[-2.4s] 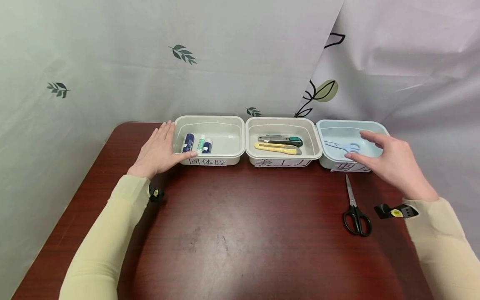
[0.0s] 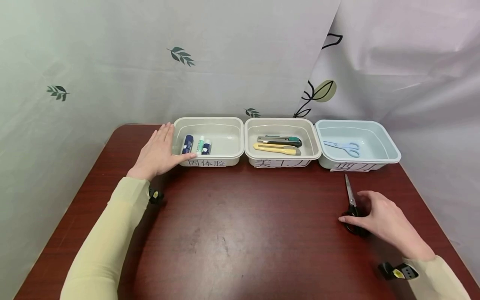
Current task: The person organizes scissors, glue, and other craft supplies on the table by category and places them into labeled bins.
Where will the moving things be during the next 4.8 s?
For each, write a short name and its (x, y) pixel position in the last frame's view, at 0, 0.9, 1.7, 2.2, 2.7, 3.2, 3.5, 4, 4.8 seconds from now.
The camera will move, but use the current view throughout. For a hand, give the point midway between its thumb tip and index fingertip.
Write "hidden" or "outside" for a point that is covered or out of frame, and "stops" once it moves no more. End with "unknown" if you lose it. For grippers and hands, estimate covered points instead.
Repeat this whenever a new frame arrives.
black-handled scissors: (353, 208) (361, 204) (361, 203) (360, 201) (358, 199) (357, 193) (356, 188) (354, 190) (361, 179)
right hand: (349, 208) (362, 214) (365, 216) (363, 213) (360, 211) (359, 206) (358, 201) (356, 202) (364, 193)

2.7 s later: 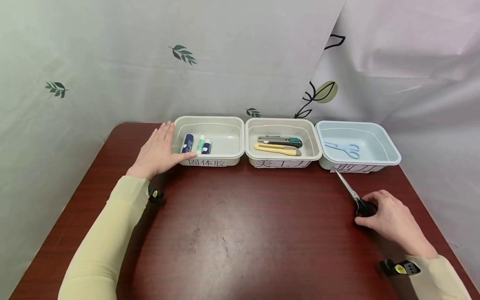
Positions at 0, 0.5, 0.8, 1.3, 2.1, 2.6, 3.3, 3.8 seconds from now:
black-handled scissors: (359, 201) (357, 195) (356, 189) (355, 191) (361, 181) (365, 165) (367, 148) hidden
right hand: (360, 213) (359, 207) (358, 202) (356, 204) (365, 194) (368, 178) (369, 159) unknown

